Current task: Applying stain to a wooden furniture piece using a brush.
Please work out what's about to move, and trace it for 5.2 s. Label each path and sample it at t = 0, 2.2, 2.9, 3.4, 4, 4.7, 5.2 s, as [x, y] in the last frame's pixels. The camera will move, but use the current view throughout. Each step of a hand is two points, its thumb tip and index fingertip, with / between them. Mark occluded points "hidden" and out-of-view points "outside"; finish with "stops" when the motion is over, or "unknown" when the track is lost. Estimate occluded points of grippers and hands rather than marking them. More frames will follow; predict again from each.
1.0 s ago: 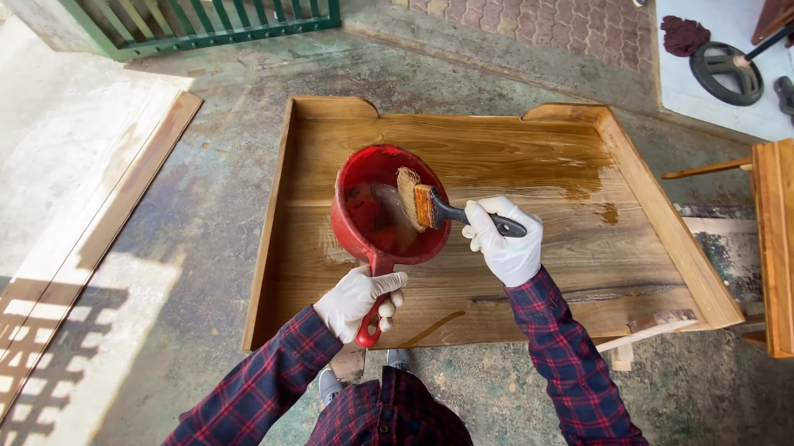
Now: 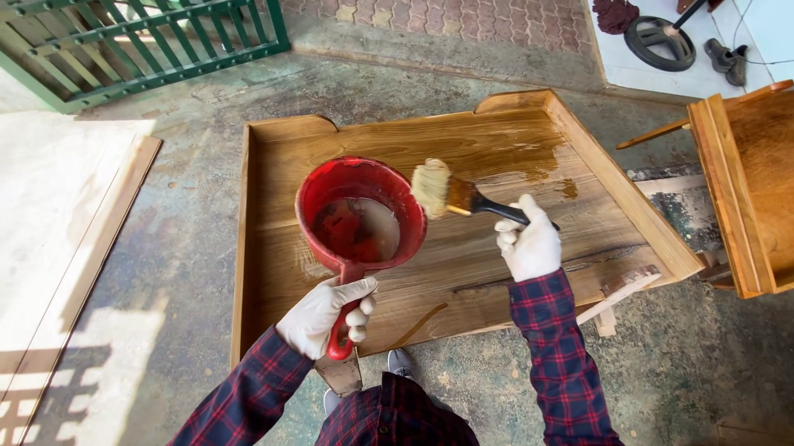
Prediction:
red plastic dipper with handle: [360, 221] hidden hidden [149, 329] [123, 371] [142, 334] [158, 318]
paintbrush with dark handle: [474, 199] [537, 173] [455, 188] hidden hidden [493, 205] [347, 246]
right hand: [530, 197]/[518, 212] [548, 145]/[548, 159] [472, 168]/[472, 175] [427, 190]/[439, 194] [458, 158]/[466, 164] [506, 183]/[509, 193] [349, 227]/[353, 236]

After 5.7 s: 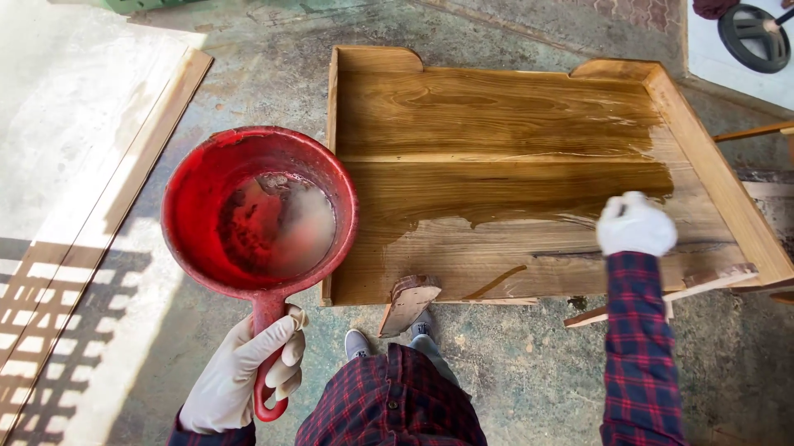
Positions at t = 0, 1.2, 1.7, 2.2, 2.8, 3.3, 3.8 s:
red plastic dipper with handle: [259, 217] [239, 212] [274, 201] [243, 213] [300, 156] [268, 201] [257, 209]
paintbrush with dark handle: hidden [513, 195] [662, 185] [595, 171] [504, 206] [501, 216] [498, 225]
left hand: [287, 320]/[301, 322] [266, 306]/[281, 306] [307, 298]/[310, 296] [287, 301]/[294, 297] [326, 266]/[338, 265] [300, 303]/[316, 303] [288, 318]/[306, 317]
right hand: [618, 194]/[625, 207] [523, 176]/[525, 187] [612, 172]/[617, 169] [614, 147]/[612, 155] [514, 189]/[521, 201] [615, 199]/[622, 216] [526, 206]/[520, 214]

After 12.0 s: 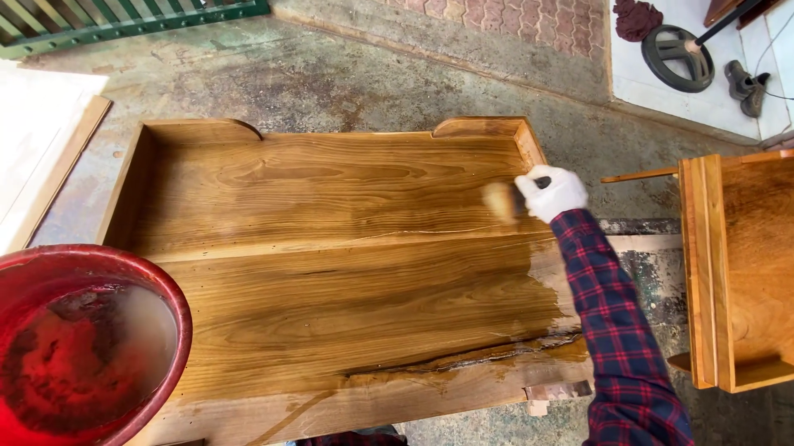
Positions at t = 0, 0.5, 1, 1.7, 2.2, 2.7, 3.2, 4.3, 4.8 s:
paintbrush with dark handle: [519, 195] [472, 189] [460, 234] [483, 246] [403, 226] [324, 208] hidden hidden [474, 386]
right hand: [512, 181]/[515, 187] [485, 182]/[485, 186] [440, 224]/[453, 232] [506, 234]/[504, 242] [277, 242]/[295, 253] [348, 189]/[350, 198] [404, 203]/[418, 207] [395, 386]/[407, 400] [486, 372]/[486, 378]

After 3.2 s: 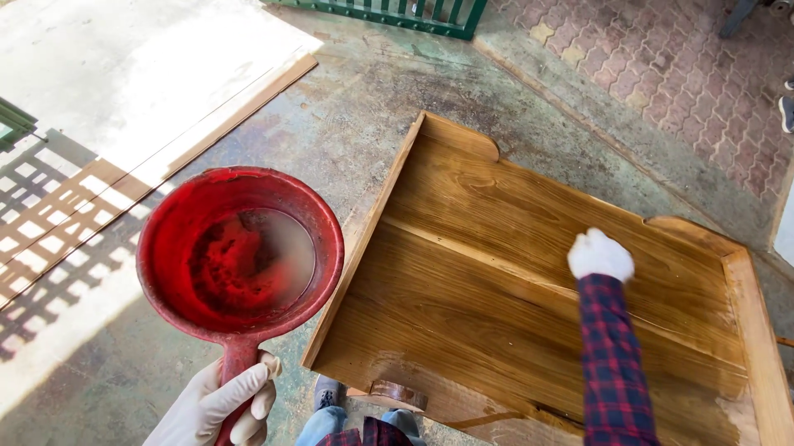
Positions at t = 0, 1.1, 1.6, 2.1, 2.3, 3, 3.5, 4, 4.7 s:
red plastic dipper with handle: [241, 258] [301, 265] [254, 309] [253, 327] [226, 312] [187, 297] [218, 268] [297, 250] [390, 257]
paintbrush with dark handle: hidden hidden [656, 422] [478, 360] [574, 395] [424, 323] [499, 371] [698, 437] [690, 422]
left hand: [266, 360]/[270, 369] [280, 386]/[292, 387] [254, 434]/[275, 429] [248, 445]/[271, 440] [225, 436]/[245, 430] [171, 431]/[190, 429] [201, 402]/[219, 397] [264, 377]/[282, 373] [366, 372]/[360, 378]
right hand: [582, 235]/[589, 243] [583, 394]/[587, 410] [676, 414]/[671, 420] [494, 350]/[496, 361] [606, 387]/[602, 392] [462, 323]/[455, 323] [534, 371]/[527, 373] [715, 436]/[709, 436] [710, 395]/[716, 407]

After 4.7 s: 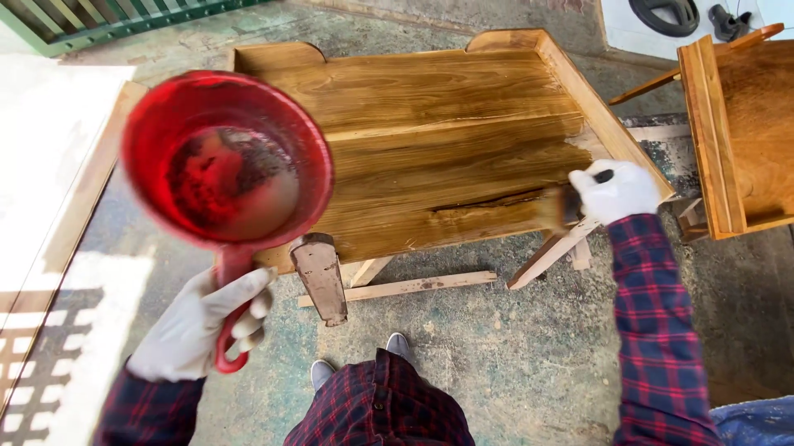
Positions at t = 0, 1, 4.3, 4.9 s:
red plastic dipper with handle: [228, 166] [439, 192] [71, 270] [9, 344]
paintbrush with dark handle: [571, 202] [484, 197] [437, 265] [562, 227]
left hand: [261, 274]/[264, 284] [460, 274]/[454, 281] [101, 391]/[124, 382] [75, 431]/[99, 413]
right hand: [573, 172]/[582, 179] [463, 180]/[479, 193] [428, 242]/[439, 253] [564, 205]/[570, 217]

